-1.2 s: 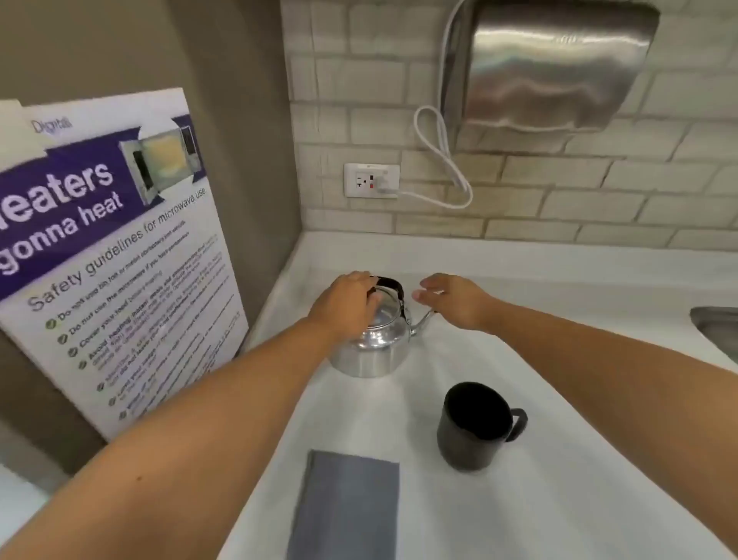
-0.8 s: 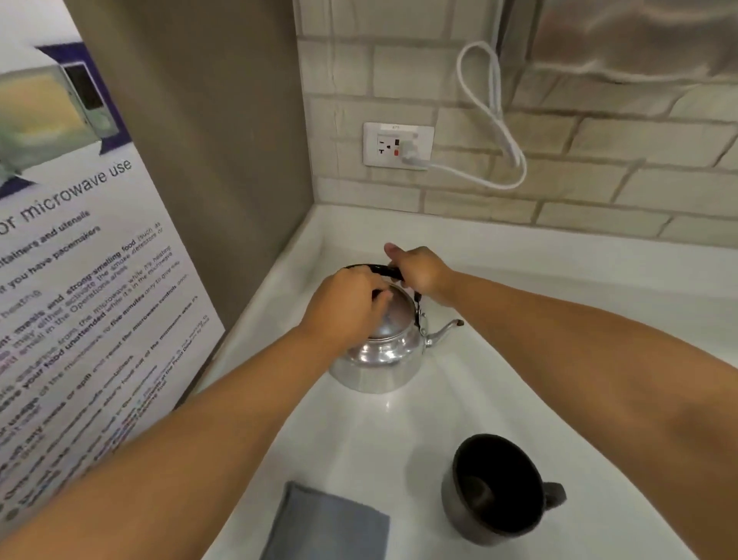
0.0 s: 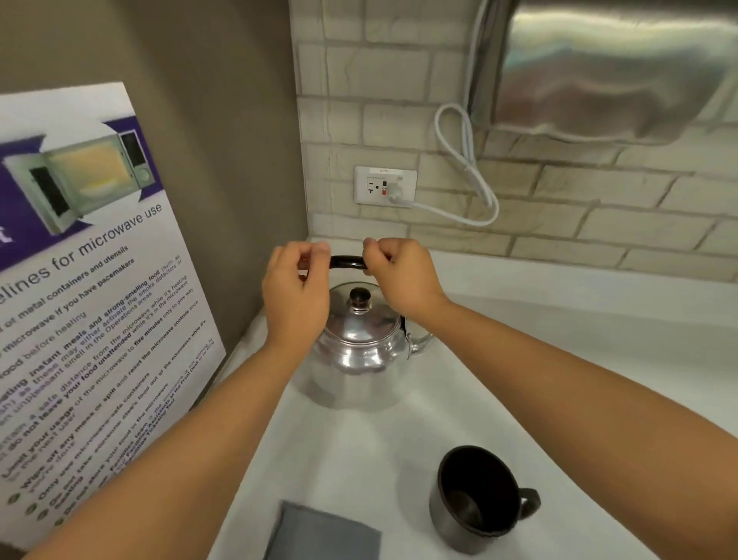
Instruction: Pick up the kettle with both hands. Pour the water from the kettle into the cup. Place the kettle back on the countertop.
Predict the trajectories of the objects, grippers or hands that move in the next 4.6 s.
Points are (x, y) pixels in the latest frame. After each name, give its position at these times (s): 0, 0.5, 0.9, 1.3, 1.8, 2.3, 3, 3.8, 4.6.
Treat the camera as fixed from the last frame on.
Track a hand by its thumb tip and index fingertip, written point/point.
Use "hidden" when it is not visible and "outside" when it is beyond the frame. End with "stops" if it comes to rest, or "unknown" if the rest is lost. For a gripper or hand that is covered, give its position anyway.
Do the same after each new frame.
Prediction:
silver kettle with black handle: (359, 346) (332, 397) (312, 476) (330, 497) (347, 484) (330, 446) (338, 425) (340, 488) (346, 367)
left hand: (321, 241)/(328, 260) (307, 267)/(286, 314) (311, 316)/(287, 372) (358, 328)/(325, 374) (435, 319)/(396, 369) (475, 308)/(423, 342) (504, 307)/(445, 332) (361, 317)/(325, 368) (325, 266)/(306, 294)
right hand: (368, 238)/(370, 277) (439, 282)/(433, 299) (523, 462)/(521, 512) (524, 463)/(519, 509) (524, 463)/(524, 509) (524, 463)/(517, 508) (523, 460)/(519, 508) (523, 461)/(522, 513) (360, 287)/(383, 300)

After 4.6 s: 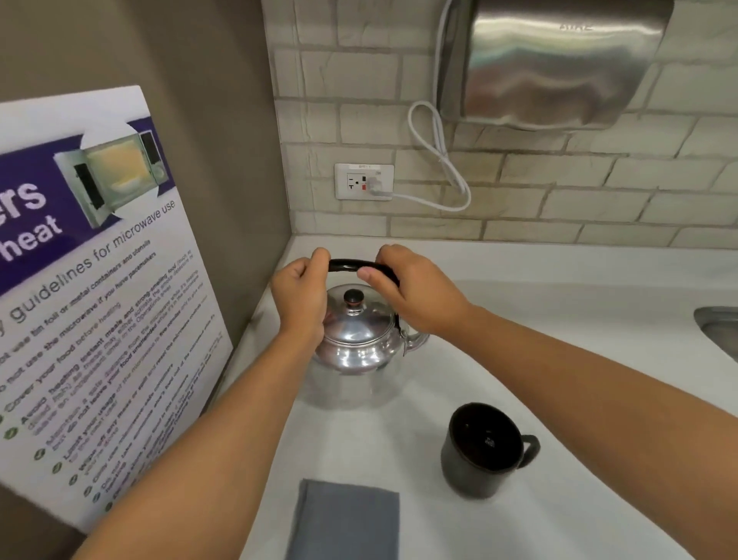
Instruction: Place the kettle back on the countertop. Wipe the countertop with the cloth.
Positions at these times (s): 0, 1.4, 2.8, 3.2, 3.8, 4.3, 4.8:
dark brown mug: (481, 450) (481, 450) (495, 431) (552, 408) (484, 449) (466, 446) (465, 445)
gray cloth: (345, 525) (345, 525) (364, 446) (490, 478) (347, 515) (346, 512) (347, 508)
left hand: (324, 255)/(311, 281) (332, 251)/(310, 285) (406, 450)/(401, 409) (546, 491)/(537, 448) (406, 538)/(402, 475) (404, 536)/(397, 469) (404, 526)/(396, 462)
right hand: (362, 269)/(382, 281) (362, 265)/(387, 290) (530, 415)/(538, 437) (594, 388)/(601, 409) (519, 429)/(529, 449) (501, 430)/(508, 451) (499, 430)/(500, 446)

